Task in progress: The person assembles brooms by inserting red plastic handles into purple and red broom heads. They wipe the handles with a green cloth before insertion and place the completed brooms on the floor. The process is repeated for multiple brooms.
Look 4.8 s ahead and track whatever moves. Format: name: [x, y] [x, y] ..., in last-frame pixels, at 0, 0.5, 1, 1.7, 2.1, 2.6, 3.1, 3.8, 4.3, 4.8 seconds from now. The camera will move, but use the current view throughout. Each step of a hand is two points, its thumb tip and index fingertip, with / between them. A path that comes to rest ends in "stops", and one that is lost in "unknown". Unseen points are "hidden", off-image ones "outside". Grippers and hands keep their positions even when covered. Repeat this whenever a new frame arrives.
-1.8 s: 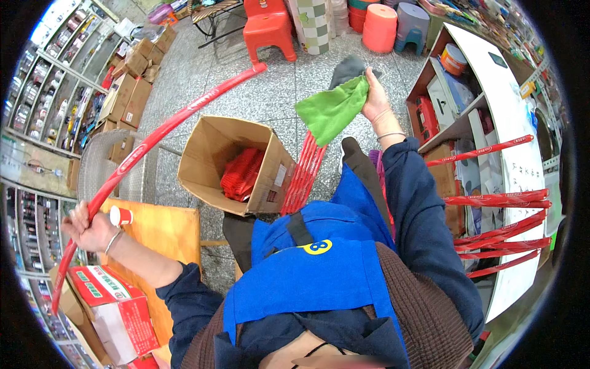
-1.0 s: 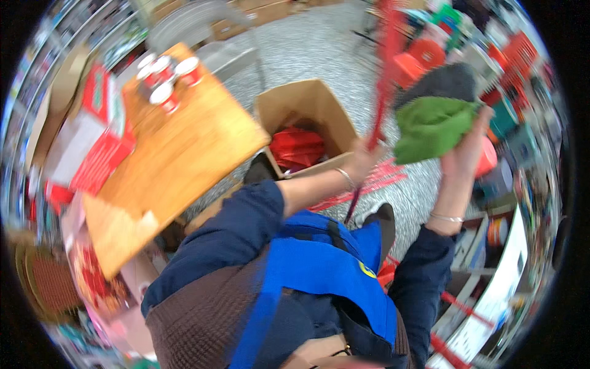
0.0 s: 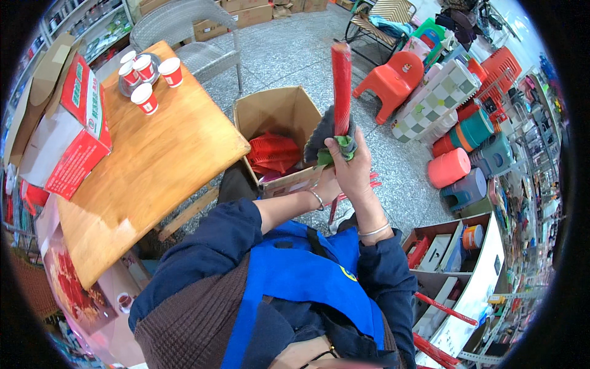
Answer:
red broom handle: [342, 125] [358, 161] [360, 146] [343, 111] [362, 141] [350, 189] [340, 184] [330, 192] [330, 190] [361, 179]
green and gray cloth: [332, 141] [371, 128] [404, 137] [390, 183] [379, 237] [370, 262] [361, 255] [359, 253] [359, 253] [375, 253]
red broom head: [273, 151] [273, 151] [273, 151] [273, 151] [273, 151] [273, 151] [273, 151] [270, 158] [274, 149] [311, 114]
left hand: [351, 175]/[350, 167] [347, 185]/[346, 178] [345, 174]/[343, 173] [339, 75]/[356, 79] [339, 137]/[340, 138] [303, 179]/[297, 174] [270, 166]/[269, 167] [248, 163]/[239, 168] [258, 157]/[256, 156] [316, 140]/[319, 139]
right hand: [327, 141]/[340, 125] [375, 124]/[392, 107] [427, 128]/[447, 112] [381, 177]/[393, 159] [377, 212]/[383, 194] [363, 264]/[369, 250] [353, 257]/[359, 247] [350, 256]/[353, 248] [349, 257]/[351, 252] [361, 258]/[364, 252]

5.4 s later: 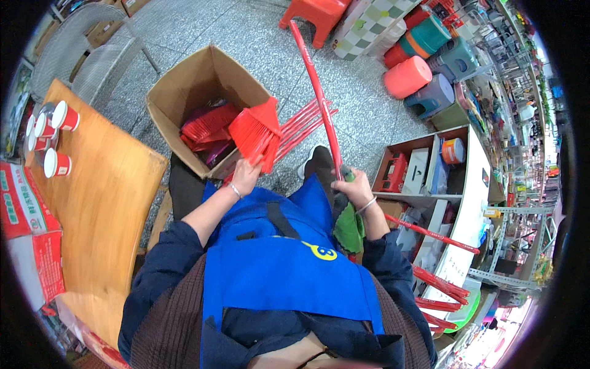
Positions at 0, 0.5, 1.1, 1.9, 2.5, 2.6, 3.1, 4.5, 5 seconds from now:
red broom handle: [322, 100] [282, 84] [258, 108] [255, 107] [261, 106] [263, 97] [279, 70] [209, 95] [414, 97]
green and gray cloth: [348, 220] [325, 187] [311, 179] [308, 182] [314, 188] [317, 188] [322, 216] [329, 207] [369, 214]
red broom head: [257, 132] [262, 138] [257, 137] [257, 138] [266, 138] [269, 136] [289, 109] [305, 93] [322, 121]
left hand: [259, 165]/[261, 158] [276, 181]/[277, 174] [268, 190]/[265, 187] [246, 166]/[250, 170] [264, 156]/[269, 146] [269, 155]/[270, 146] [265, 148]/[263, 138] [259, 73]/[266, 64] [286, 93]/[288, 93]
right hand: [333, 184]/[334, 174] [305, 151]/[304, 147] [282, 154]/[282, 150] [278, 158]/[283, 153] [284, 162]/[293, 156] [287, 160]/[296, 155] [298, 167]/[308, 155] [319, 208]/[321, 190] [376, 172]/[380, 157]

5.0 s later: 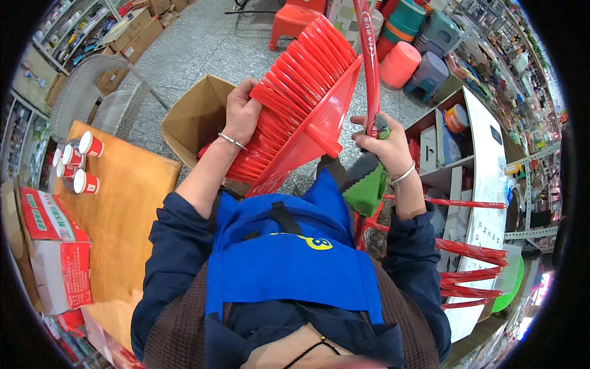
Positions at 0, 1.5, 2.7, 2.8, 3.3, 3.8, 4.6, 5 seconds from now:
red broom handle: [371, 60] [399, 32] [308, 111] [305, 118] [301, 126] [306, 125] [329, 151] [335, 157]
green and gray cloth: [366, 180] [370, 155] [366, 215] [364, 221] [360, 230] [362, 218] [346, 204] [347, 210]
red broom head: [300, 106] [325, 90] [216, 39] [211, 38] [215, 33] [217, 31] [280, 40] [289, 47]
left hand: [265, 91]/[266, 91] [278, 129]/[314, 125] [223, 45]/[229, 42] [216, 42]/[224, 38] [216, 39]/[223, 36] [226, 41]/[231, 36] [290, 60]/[291, 53] [298, 69]/[297, 59]
right hand: [360, 138]/[361, 124] [374, 109]/[379, 103] [352, 219]/[358, 191] [351, 224]/[356, 197] [348, 230]/[352, 203] [352, 224]/[355, 201] [331, 194]/[339, 159] [330, 183]/[343, 152]

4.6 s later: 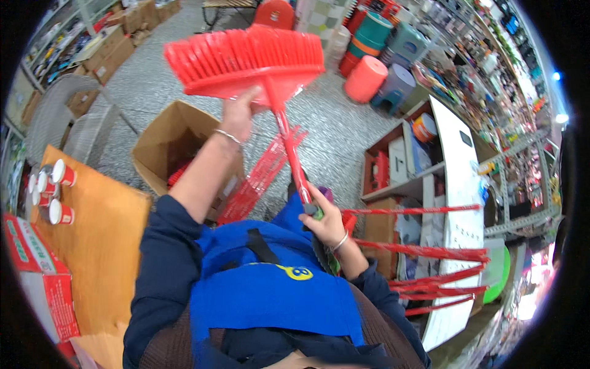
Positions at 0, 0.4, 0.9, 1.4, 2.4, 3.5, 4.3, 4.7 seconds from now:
red broom handle: [299, 175] [305, 181] [311, 185] [318, 198] [315, 192] [289, 174] [300, 201] [298, 193]
green and gray cloth: [319, 226] [320, 232] [321, 223] [322, 232] [322, 230] [341, 224] [313, 230] [306, 209]
red broom head: [247, 65] [256, 72] [264, 70] [273, 77] [260, 76] [232, 83] [236, 92] [244, 84]
left hand: [257, 85]/[258, 78] [265, 95]/[264, 85] [264, 98]/[264, 86] [262, 108]/[265, 96] [262, 105]/[263, 92] [251, 107]/[247, 97] [240, 117]/[237, 104] [242, 115]/[240, 101]
right hand: [303, 218]/[309, 183] [301, 207]/[312, 176] [310, 200]/[307, 170] [316, 195]/[300, 170] [311, 212]/[301, 175] [288, 201]/[299, 163] [293, 212]/[289, 174] [291, 206]/[284, 178]

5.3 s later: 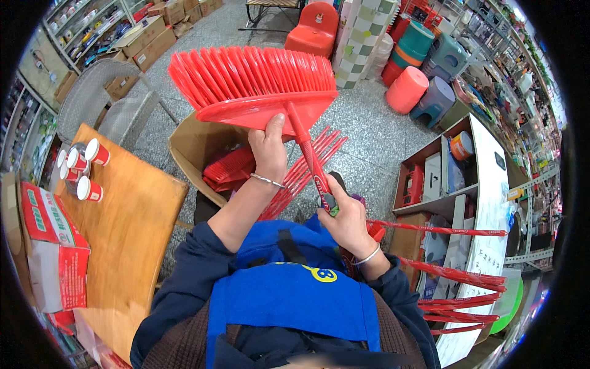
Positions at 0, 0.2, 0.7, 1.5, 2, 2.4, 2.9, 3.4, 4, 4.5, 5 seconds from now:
red broom handle: [322, 185] [320, 193] [328, 208] [326, 204] [316, 184] [320, 197] [322, 206] [306, 198] [322, 220] stops
green and gray cloth: [330, 205] [331, 209] [338, 232] [333, 223] [364, 229] [325, 204] [338, 229] [317, 207] [314, 132] [298, 144] [327, 134]
red broom head: [256, 89] [253, 97] [252, 111] [265, 106] [247, 94] [253, 103] [263, 100] [246, 108] [255, 107] [257, 109] [253, 115]
left hand: [279, 116]/[280, 108] [272, 121]/[277, 119] [274, 135]/[271, 125] [278, 131]/[277, 120] [278, 120]/[282, 119] [282, 134]/[282, 126] [280, 140]/[273, 120] [268, 140]/[293, 145] [276, 145]/[291, 134] [280, 149]/[299, 137] [274, 151]/[303, 168]
right hand: [322, 209]/[328, 172] [321, 217]/[321, 180] [320, 225]/[317, 189] [319, 216]/[313, 191] [316, 204]/[323, 181] [316, 209]/[323, 196] [312, 221]/[317, 211] [300, 211]/[304, 206] [288, 147]/[278, 141] [300, 152]/[295, 137] [339, 133]/[329, 120]

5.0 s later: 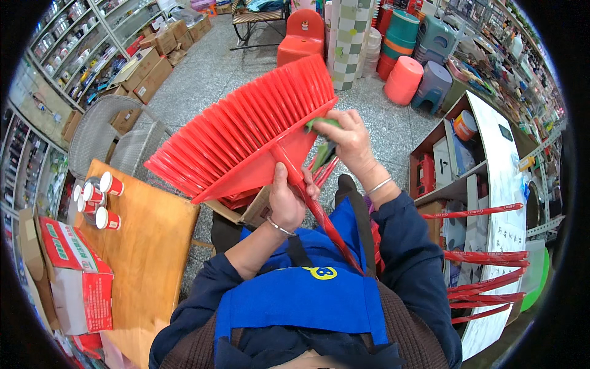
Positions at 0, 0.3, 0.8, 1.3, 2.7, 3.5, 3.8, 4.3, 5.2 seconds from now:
red broom handle: [325, 221] [327, 218] [348, 234] [325, 203] [332, 218] [332, 217] [350, 223] [342, 219] [345, 232]
green and gray cloth: [323, 138] [362, 140] [288, 157] [335, 191] [272, 138] [357, 123] [295, 129] [290, 197] [316, 160]
red broom head: [249, 132] [242, 128] [256, 122] [241, 91] [250, 114] [246, 120] [263, 114] [254, 114] [240, 118]
left hand: [274, 162]/[304, 174] [286, 152]/[303, 164] [324, 162]/[318, 144] [297, 150]/[286, 135] [311, 157]/[311, 159] [316, 154]/[312, 160] [331, 154]/[325, 152] [314, 144]/[316, 151] [304, 149]/[303, 142]
right hand: [335, 135]/[322, 125] [365, 118]/[366, 107] [290, 162]/[279, 148] [320, 182]/[326, 167] [277, 155]/[274, 137] [362, 105]/[363, 91] [299, 147]/[291, 132] [307, 145]/[296, 137] [301, 162]/[313, 131]

